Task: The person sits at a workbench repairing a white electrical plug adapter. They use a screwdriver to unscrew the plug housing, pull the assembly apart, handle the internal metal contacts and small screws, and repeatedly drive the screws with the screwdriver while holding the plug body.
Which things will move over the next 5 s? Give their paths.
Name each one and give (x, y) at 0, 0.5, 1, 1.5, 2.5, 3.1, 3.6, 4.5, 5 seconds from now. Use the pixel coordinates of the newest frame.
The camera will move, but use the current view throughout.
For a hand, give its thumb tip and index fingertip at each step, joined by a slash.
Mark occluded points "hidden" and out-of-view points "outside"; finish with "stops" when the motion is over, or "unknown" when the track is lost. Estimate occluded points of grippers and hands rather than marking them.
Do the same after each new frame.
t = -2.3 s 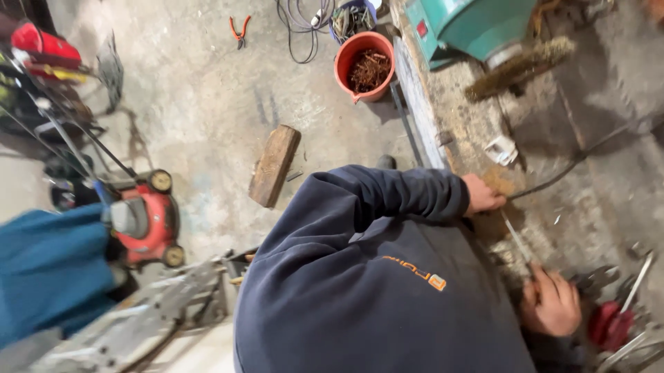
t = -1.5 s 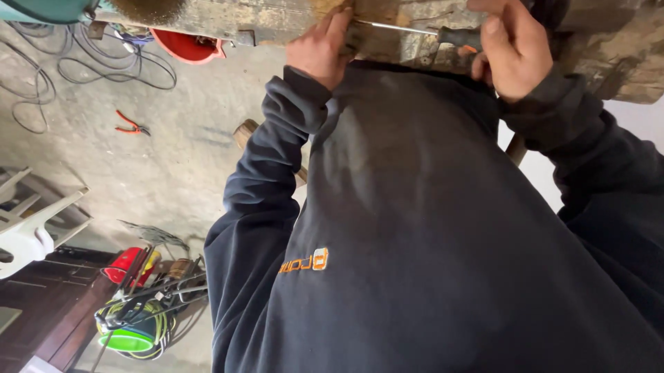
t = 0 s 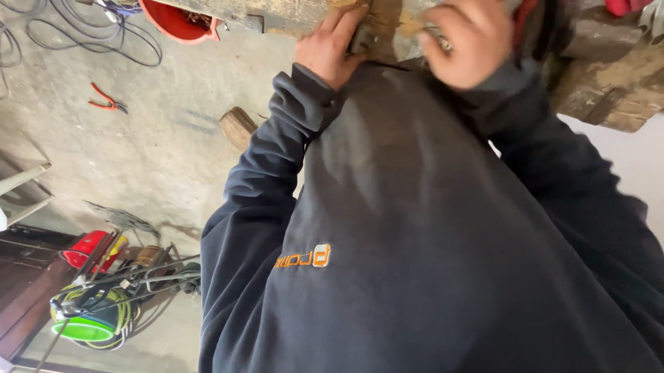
black and orange screwdriver: hidden (466, 24) (466, 24) (466, 24) (466, 24) (466, 24) (439, 14) (468, 5) outside
left hand: (362, 55)/(363, 4) (372, 51)/(365, 4) (373, 57)/(364, 6) (373, 51)/(362, 6) (370, 53)/(365, 4) (366, 58)/outside (350, 34)/(360, 3) unknown
right hand: (430, 33)/(432, 16) (378, 17)/(382, 14) (381, 22)/(382, 13) (378, 18)/(385, 15) (379, 19)/(386, 10) unknown

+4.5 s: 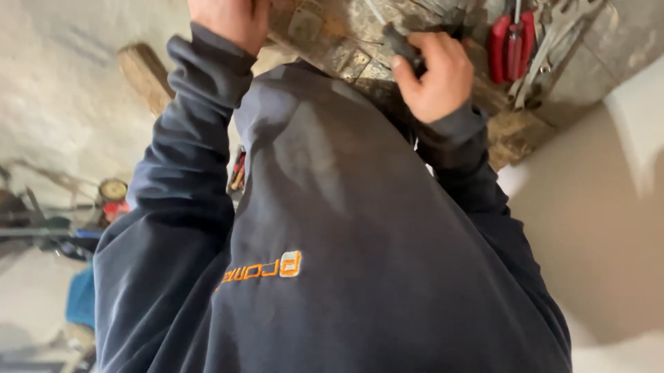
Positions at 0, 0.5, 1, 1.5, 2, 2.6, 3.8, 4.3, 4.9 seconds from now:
black and orange screwdriver: (388, 31) (432, 13) (485, 5) (403, 49) (373, 67) (371, 81) (378, 120) (384, 118) (380, 122)
grey plug body with pins: hidden hidden hidden hidden (285, 26) (282, 33) (268, 68) (271, 75) (268, 79)
right hand: (397, 57)/(412, 42) (431, 46)/(447, 32) (460, 47)/(475, 3) (403, 65)/(404, 50) (381, 88)/(382, 68) (386, 94)/(372, 88) (396, 120)/(378, 110) (387, 121)/(382, 102) (380, 131)/(375, 109)

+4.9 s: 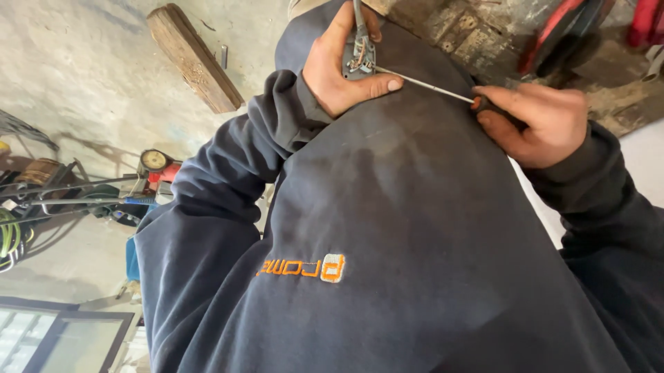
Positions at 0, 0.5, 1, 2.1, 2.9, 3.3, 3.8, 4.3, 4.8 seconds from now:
black and orange screwdriver: (473, 102) (479, 96) (466, 99) (497, 107) (496, 107) (496, 108) (486, 104) (483, 104) (481, 101)
grey plug body with pins: (359, 58) (352, 50) (346, 45) (405, 45) (399, 74) (368, 62) (366, 69) (368, 72) (369, 75)
grey power cable: (358, 16) (345, 9) (337, 4) (393, 7) (375, 10) (366, 11) (365, 17) (367, 21) (365, 24)
left hand: (398, 86)/(371, 32) (395, 81)/(370, 15) (387, 79)/(361, 11) (413, 75)/(424, 9) (393, 111)/(414, 91) (385, 102)/(382, 80) (384, 114)/(375, 98) (386, 112)/(376, 99) (395, 107)/(375, 98)
right hand: (480, 115)/(479, 90) (487, 105)/(519, 85) (479, 108)/(484, 103) (482, 127)/(502, 109) unknown

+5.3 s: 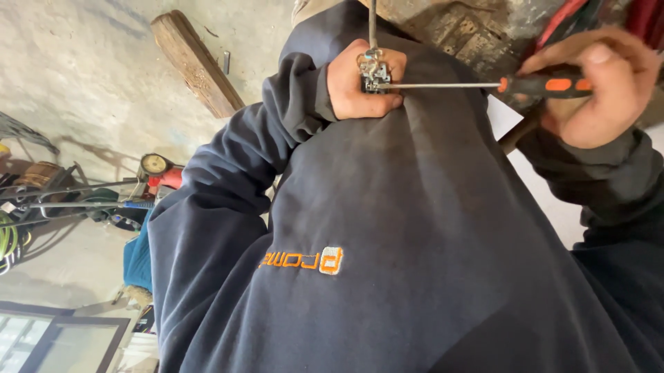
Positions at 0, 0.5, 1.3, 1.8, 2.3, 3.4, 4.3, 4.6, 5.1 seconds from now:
black and orange screwdriver: (498, 85) (490, 91) outside hidden hidden (468, 12) outside stops
grey plug body with pins: (375, 75) (372, 72) (384, 77) (387, 58) (392, 37) (374, 106) (379, 103) (385, 110) (393, 104)
left hand: (398, 102)/(377, 94) (396, 103)/(373, 93) (396, 110)/(388, 101) (414, 94)/(403, 86) (384, 79)/outside (377, 148)/(406, 87) (359, 119)/(405, 85) (363, 122)/(410, 90) (368, 118)/(425, 91)
right hand: (576, 65)/(546, 55) (501, 111)/(516, 66) (386, 20)/(389, 21) unknown

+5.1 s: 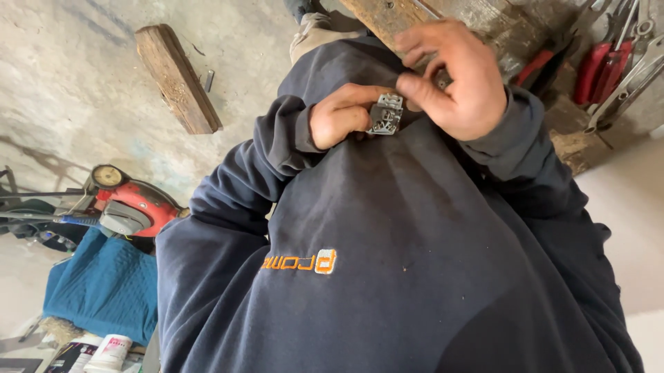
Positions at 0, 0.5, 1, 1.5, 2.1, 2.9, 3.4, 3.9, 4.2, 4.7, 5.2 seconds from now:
grey plug body with pins: (385, 115) (382, 124) (403, 18) outside outside (466, 53) (453, 75) (420, 91) (432, 71) (425, 45) (424, 50)
white plug cover: hidden hidden hidden hidden hidden hidden hidden hidden (375, 40) (403, 41) (420, 42)
left hand: (363, 125)/(411, 107) (357, 126)/(401, 111) (395, 35)/outside (402, 13)/outside (414, 5)/outside (446, 78)/(466, 32) (326, 7)/outside unknown
right hand: (408, 70)/(409, 53) (387, 104)/(387, 86) unknown

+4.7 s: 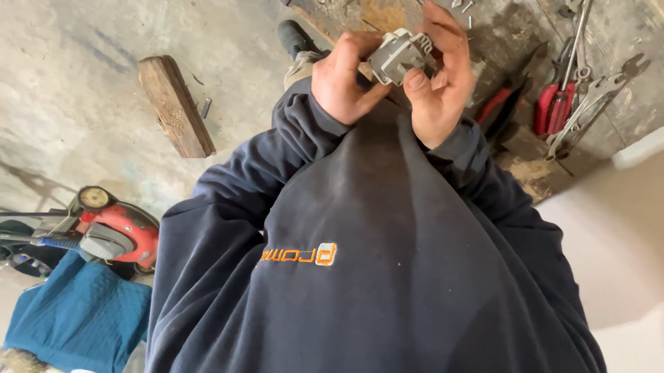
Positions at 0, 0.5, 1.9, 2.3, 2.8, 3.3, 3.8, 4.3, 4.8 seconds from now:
grey plug body with pins: (403, 59) (402, 63) (400, 84) (393, 97) (388, 99) (386, 103) (390, 113) stops
white plug cover: (384, 56) (398, 56) (390, 81) (392, 83) (381, 95) (379, 101) (377, 110) stops
small metal screw: hidden hidden hidden hidden hidden hidden (411, 103) (403, 99) (399, 112)
left hand: (386, 79)/(377, 41) (392, 84)/(384, 40) (396, 103)/(402, 58) (384, 100)/(396, 59) (385, 121)/(393, 76) (385, 130)/(395, 80) (382, 135)/(402, 91) (381, 134)/(399, 91) (380, 139)/(398, 99)
right hand: (406, 83)/(422, 28) (405, 85)/(442, 17) (421, 80)/(420, 51) (406, 92)/(409, 73) unknown

